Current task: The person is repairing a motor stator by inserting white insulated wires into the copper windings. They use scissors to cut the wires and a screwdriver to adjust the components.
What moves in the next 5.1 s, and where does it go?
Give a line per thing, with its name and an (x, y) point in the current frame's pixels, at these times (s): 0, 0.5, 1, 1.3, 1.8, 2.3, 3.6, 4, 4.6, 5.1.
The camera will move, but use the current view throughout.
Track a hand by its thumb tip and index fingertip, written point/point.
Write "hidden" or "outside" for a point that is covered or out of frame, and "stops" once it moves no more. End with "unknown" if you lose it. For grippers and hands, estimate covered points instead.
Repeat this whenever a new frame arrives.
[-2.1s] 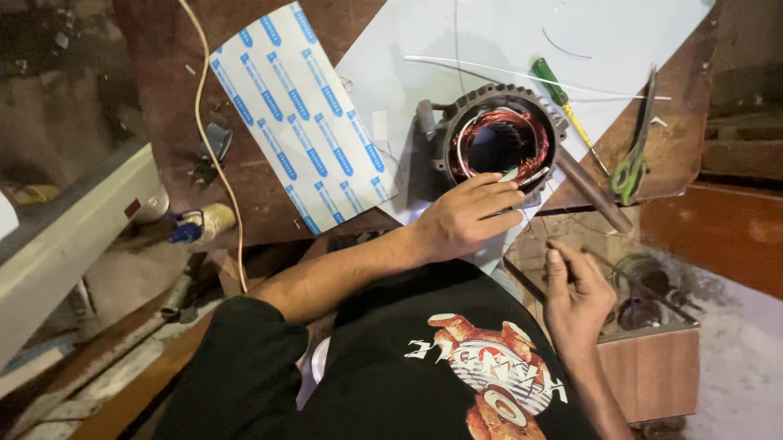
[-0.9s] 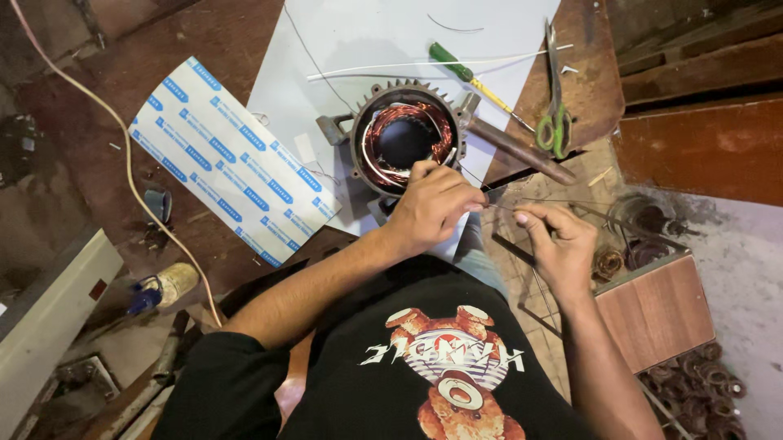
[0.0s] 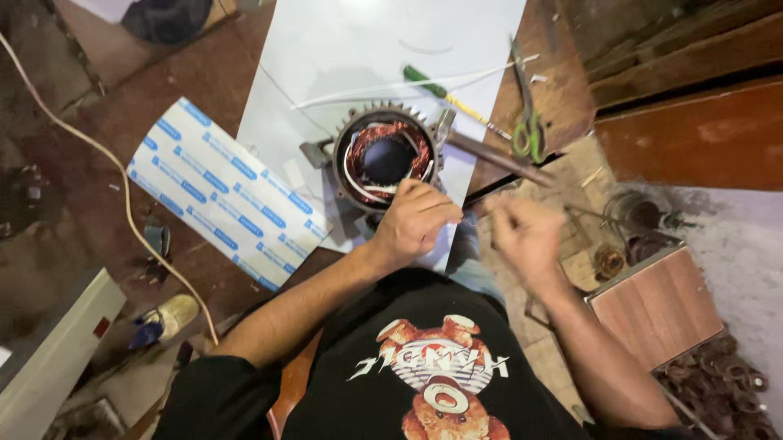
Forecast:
green-handled scissors: (527, 112) (528, 117) (582, 131) (557, 209) (511, 231) (509, 236) (486, 126) stops
thin copper lead wire: (473, 204) (467, 218) (461, 198) (467, 203) (460, 215) hidden hidden (439, 209) (433, 198) (435, 192)
thin copper wire offcut: hidden hidden hidden hidden (561, 291) hidden (239, 204) (189, 219) stops
left hand: (445, 220)/(457, 215) (457, 227)/(466, 218) (473, 239)/(472, 224) (472, 236)/(470, 226) (465, 244)/(467, 234) (458, 256)/(461, 246) (279, 217)/(271, 230) (402, 212)/(411, 192) (422, 212)/(424, 204) (407, 204)/(421, 193)
right hand: (494, 205)/(484, 203) (538, 144)/(544, 130) (598, 167)/(566, 128) (587, 225)/(538, 210) (538, 243)/(480, 230) (517, 243)/(474, 227) (482, 251)/(487, 232) (460, 231)/(453, 214) (443, 183)/(444, 169) (458, 176)/(451, 160)

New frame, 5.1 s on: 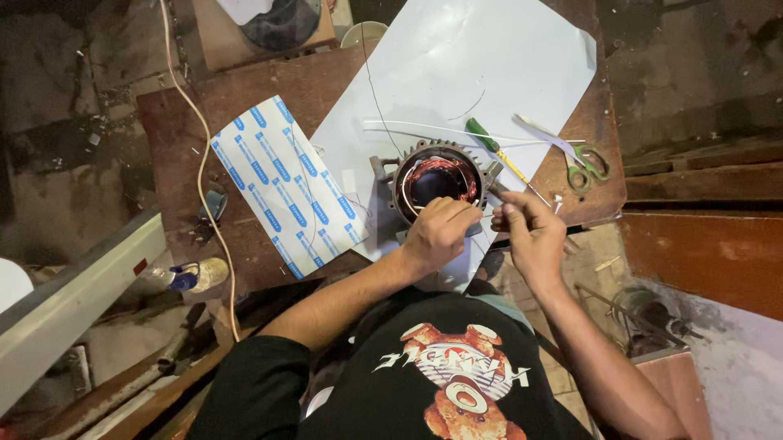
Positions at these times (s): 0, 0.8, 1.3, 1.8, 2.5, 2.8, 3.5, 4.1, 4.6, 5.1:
long white insulating sleeve: (471, 133) (471, 133) (471, 133) (471, 133) (471, 133) (471, 133) (440, 131) (466, 117) (374, 123) (358, 130)
thin copper lead wire: (488, 216) (481, 201) (477, 216) hidden hidden hidden hidden hidden hidden hidden
left hand: (463, 222)/(479, 214) (468, 221)/(461, 197) (450, 223)/(464, 205) (441, 240)/(439, 223) (422, 261)/(419, 251) (356, 211)/(350, 202) (356, 123)/(351, 120) (342, 110)/(344, 95) (328, 72)/(342, 68) (324, 49)/(334, 33)
right hand: (509, 206)/(505, 192) (510, 210)/(500, 192) (485, 227)/(494, 197) (489, 255)/(514, 211) (527, 294)/(523, 282) (543, 297)/(536, 290) (524, 201)/(528, 192) (461, 109)/(455, 109) (379, 144)/(377, 149) (363, 142)/(362, 147)

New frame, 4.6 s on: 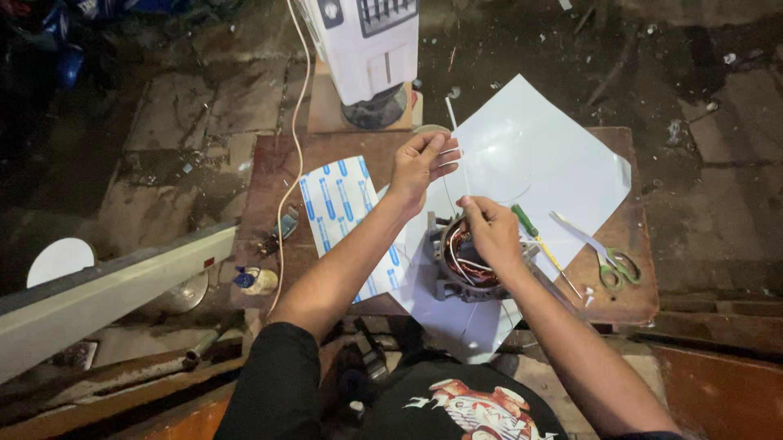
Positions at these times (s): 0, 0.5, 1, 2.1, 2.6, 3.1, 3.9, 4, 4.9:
green-handled scissors: (602, 252) (602, 252) (602, 252) (602, 252) (602, 252) (602, 252) (602, 252) (602, 252) (572, 250)
long white insulating sleeve: (466, 183) (453, 186) (443, 200) (577, 270) (568, 268) (568, 260) (564, 254) (564, 250) (553, 217)
left hand: (439, 139)/(448, 139) (445, 122)/(453, 113) (397, 117)/(400, 112) (563, 221)/(579, 222) (560, 220)/(574, 214) (554, 204)/(569, 192) (544, 198)/(553, 188) (534, 193)/(541, 186) (560, 213)/(558, 213)
right hand: (467, 200)/(461, 205) (453, 196)/(448, 201) (462, 222)/(461, 218) (592, 306)/(582, 303) (571, 300)/(571, 287) (583, 307)/(576, 291) (592, 312)/(585, 305) (590, 312)/(588, 299) (582, 272)/(596, 251)

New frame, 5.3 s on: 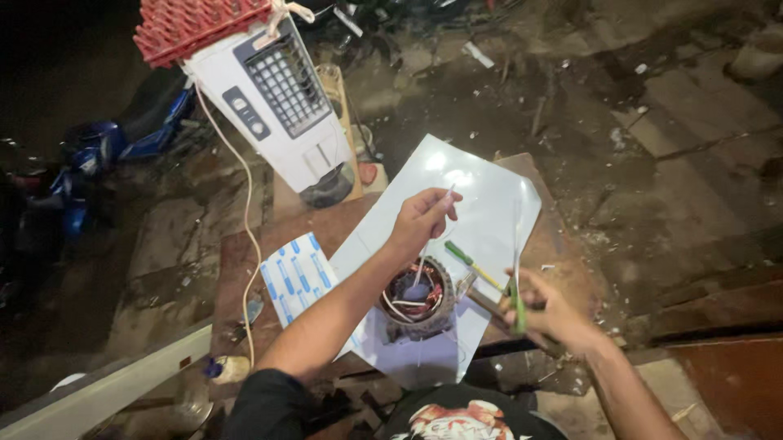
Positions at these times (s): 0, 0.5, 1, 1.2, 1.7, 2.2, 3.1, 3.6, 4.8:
green-handled scissors: (515, 284) (488, 306) (490, 316) (490, 316) (501, 302) (542, 275) (502, 278) stops
long white insulating sleeve: (431, 235) (438, 254) (438, 258) (437, 262) (466, 254) (451, 251) (500, 247) (692, 250) outside
left hand: (449, 199)/(460, 199) (455, 219)/(471, 217) (457, 223)/(475, 220) (460, 224)/(479, 221) (477, 247)/(479, 265) (464, 217)/(478, 216) (466, 356)/(481, 339) (558, 378)/(557, 369) (693, 428)/(691, 422)
right hand: (512, 317)/(513, 270) (512, 336)/(457, 300) (515, 342)/(460, 305) (515, 344)/(462, 306) (526, 328)/(470, 290) (514, 294)/(533, 288) (505, 259)/(509, 261) (665, 284)/(656, 274) outside

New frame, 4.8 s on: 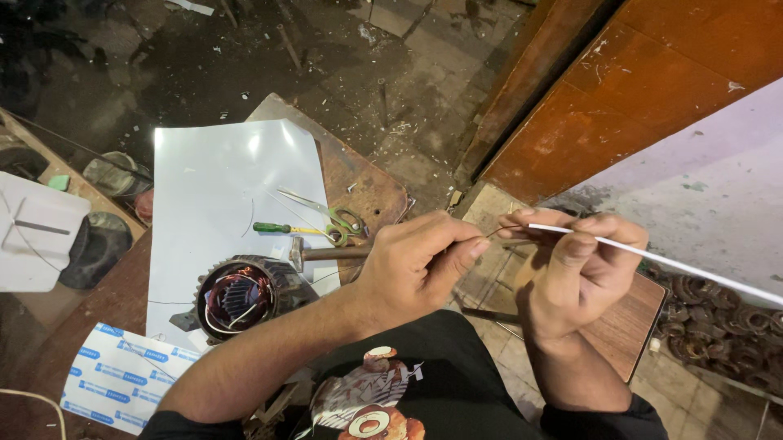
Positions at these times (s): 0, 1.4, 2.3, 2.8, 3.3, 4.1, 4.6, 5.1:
long white insulating sleeve: (655, 257) (555, 157) (419, 201) (368, 217) (361, 221) (300, 154) (293, 159) (346, 201)
thin copper lead wire: (502, 230) (413, 202) hidden hidden hidden hidden hidden hidden
left hand: (479, 246)/(478, 241) (372, 243)/(368, 239) (449, 218)/(437, 152) (569, 232)/(582, 189) unknown
right hand: (582, 234)/(581, 224) (444, 190)/(441, 179) (332, 231)/(323, 212) (297, 227)/(291, 218) (334, 223)/(332, 213) (287, 195)/(289, 188) (279, 189)/(276, 183) (365, 209)/(363, 200)

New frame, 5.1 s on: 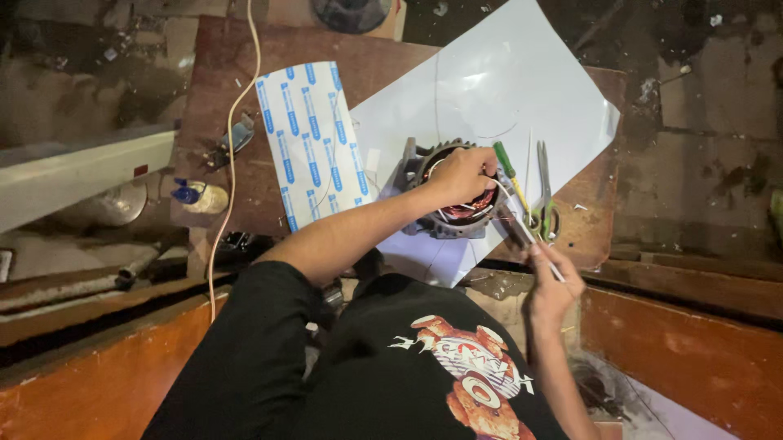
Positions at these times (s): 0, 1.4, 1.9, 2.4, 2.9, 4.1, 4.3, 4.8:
long white insulating sleeve: (526, 230) (478, 241) (474, 240) (485, 228) (485, 211) (494, 184) (491, 179) (505, 208)
left hand: (492, 186)/(490, 171) (483, 185)/(484, 179) (481, 176)/(485, 165) (495, 161)/(477, 167) (523, 271)/(513, 280) (479, 257)/(484, 253) (483, 250)/(484, 235) (464, 253)/(462, 268)
right hand: (532, 250)/(536, 243) (708, 358)/(734, 394) (503, 322)/(498, 316) (534, 317)/(530, 314) (542, 227)/(541, 224) (504, 194)/(503, 197) (490, 197)/(482, 196) (513, 243)/(524, 234)

